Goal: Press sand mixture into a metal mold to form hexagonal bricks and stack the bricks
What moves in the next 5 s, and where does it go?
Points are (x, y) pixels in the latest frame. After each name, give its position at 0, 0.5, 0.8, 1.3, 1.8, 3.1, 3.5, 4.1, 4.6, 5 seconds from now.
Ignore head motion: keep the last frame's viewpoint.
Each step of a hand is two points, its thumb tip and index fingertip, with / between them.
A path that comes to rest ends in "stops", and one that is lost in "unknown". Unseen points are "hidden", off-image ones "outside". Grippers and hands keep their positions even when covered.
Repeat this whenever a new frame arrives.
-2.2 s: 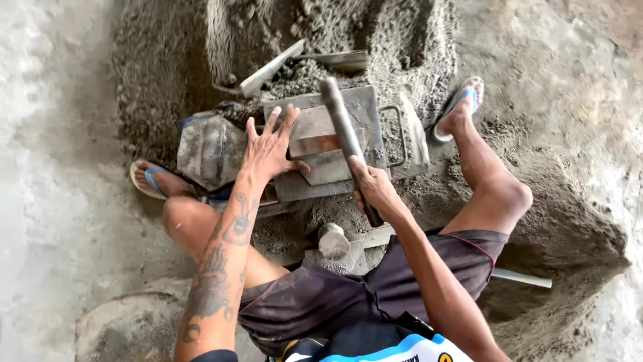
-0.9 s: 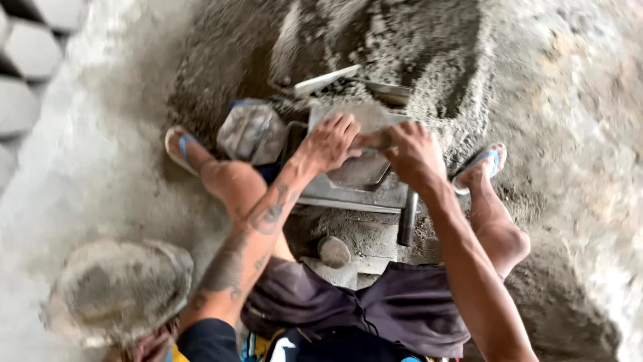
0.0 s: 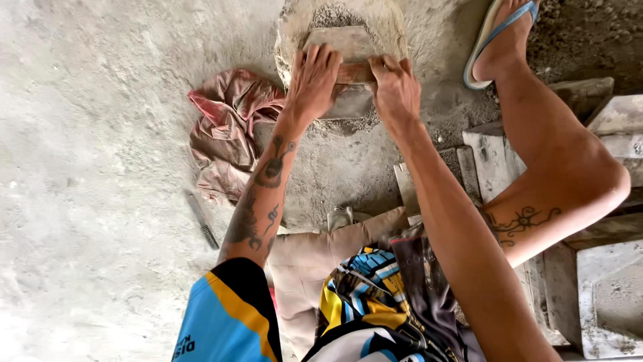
flat rectangular scraper plate: outside outside outside outside outside (609, 330) outside outside (347, 280) (358, 300)
left hand: (344, 85)/(336, 69) outside outside outside/(421, 350) outside outside outside outside outside/(420, 353) outside
right hand: (370, 84)/(371, 68) (638, 141)/outside outside outside outside (634, 341)/(610, 336) outside outside (358, 300)/(354, 294) (368, 315)/(364, 309)

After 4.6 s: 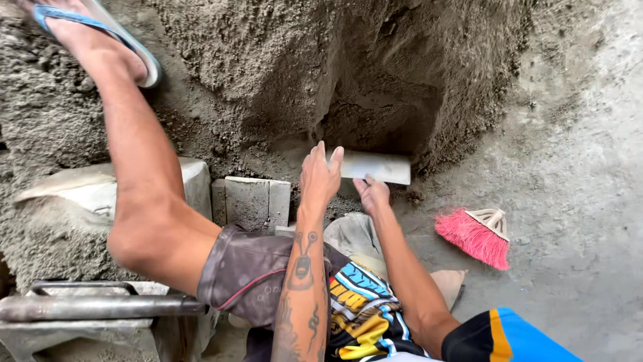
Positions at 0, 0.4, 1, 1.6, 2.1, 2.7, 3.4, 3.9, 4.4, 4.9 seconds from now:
flat rectangular scraper plate: (370, 167) (372, 125) (284, 83) outside outside (77, 356) outside outside (393, 85) (376, 88)
left hand: (340, 148)/(320, 144) (335, 141)/(315, 136) outside/(5, 336) outside outside outside outside outside (327, 153)/(292, 110) (213, 230)/(152, 188)
right hand: (368, 171)/(369, 168) (368, 134)/(369, 130) (302, 112)/(304, 103) outside outside outside/(85, 326) outside/(92, 361) (78, 359)/outside (382, 106)/(385, 110) (261, 141)/(256, 127)

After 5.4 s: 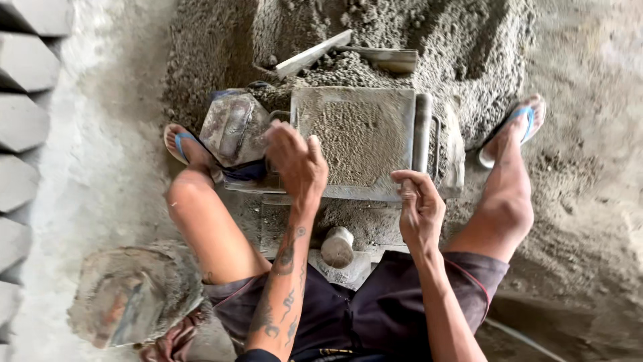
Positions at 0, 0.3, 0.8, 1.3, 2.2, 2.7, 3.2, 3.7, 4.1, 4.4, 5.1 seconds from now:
metal pounding rod: (421, 159) (421, 159) (421, 159) (421, 159) (421, 159) (419, 165) (360, 173) (395, 75) (376, 167) (374, 182) (354, 170)
hexagonal tamper with thick gray handle: (235, 128) (235, 128) (236, 125) (304, 106) (353, 144) (348, 141) stops
left hand: (309, 136)/(283, 121) (231, 100)/(224, 83) (256, 119)/(228, 112) (321, 124)/(302, 91) (363, 158)/(360, 126) (308, 130)/(262, 121) (314, 130)/(260, 118) (311, 143)/(259, 119) (308, 142)/(255, 114) (311, 145)/(256, 117) (311, 142)/(260, 120)
right hand: (411, 178)/(397, 171) (309, 103)/(297, 98) (256, 109)/(236, 106) (319, 126)/(315, 89) (364, 158)/(371, 133) (417, 171)/(411, 192) (356, 175)/(355, 206) (371, 152)/(354, 185) (368, 196)/(366, 229) (376, 198)/(373, 233) (359, 190)/(355, 224)

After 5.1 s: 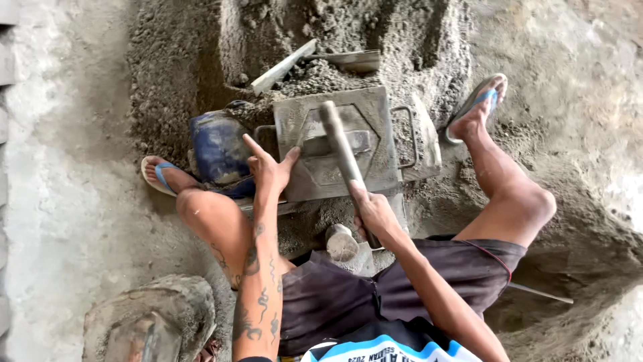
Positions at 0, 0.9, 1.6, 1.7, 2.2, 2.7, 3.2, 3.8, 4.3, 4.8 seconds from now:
metal pounding rod: (349, 169) (434, 136) stops
hexagonal tamper with thick gray handle: (336, 144) (336, 144) (340, 145) (345, 166) (355, 246) (359, 243) (359, 243) (357, 248) (254, 158) (235, 155)
square metal mold with hexagonal cavity: (336, 144) (336, 144) (339, 145) (342, 161) (352, 244) (351, 236) (346, 223) stops
left hand: (299, 151)/(245, 138) (291, 150)/(249, 138) (260, 138)/(274, 165) (261, 158)/(278, 182) (276, 232)/(285, 255) (289, 227)/(302, 245) (310, 213)/(302, 210) (367, 263)/(358, 233) (271, 161)/(241, 142) (244, 144)/(222, 142)
right hand: (357, 186)/(359, 218) (429, 158)/(427, 182) (396, 100)/(397, 115) (395, 115)/(399, 129) (414, 199)/(411, 209) (396, 212)/(397, 222) (388, 203)/(391, 197) (366, 260)/(362, 237) (266, 161)/(248, 145) (256, 132)/(253, 130)

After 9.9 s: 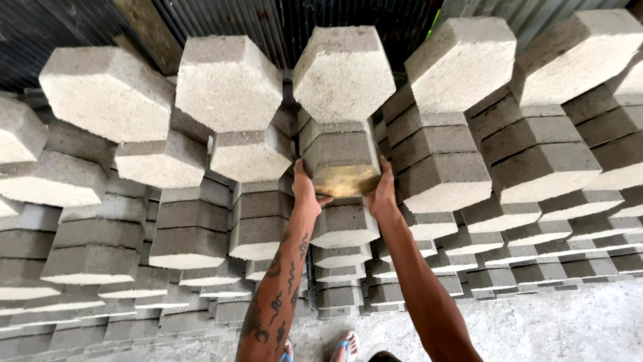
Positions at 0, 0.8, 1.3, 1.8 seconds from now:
thin hexagonal base plate: (345, 180) (351, 178) (348, 181) (209, 334)
left hand: (299, 159)/(302, 175) (331, 157)/(291, 179) (334, 167)/(290, 188) outside/(150, 348)
right hand: (380, 153)/(374, 156) (386, 161)/(381, 174) (385, 176)/(373, 181) (255, 305)/(245, 285)

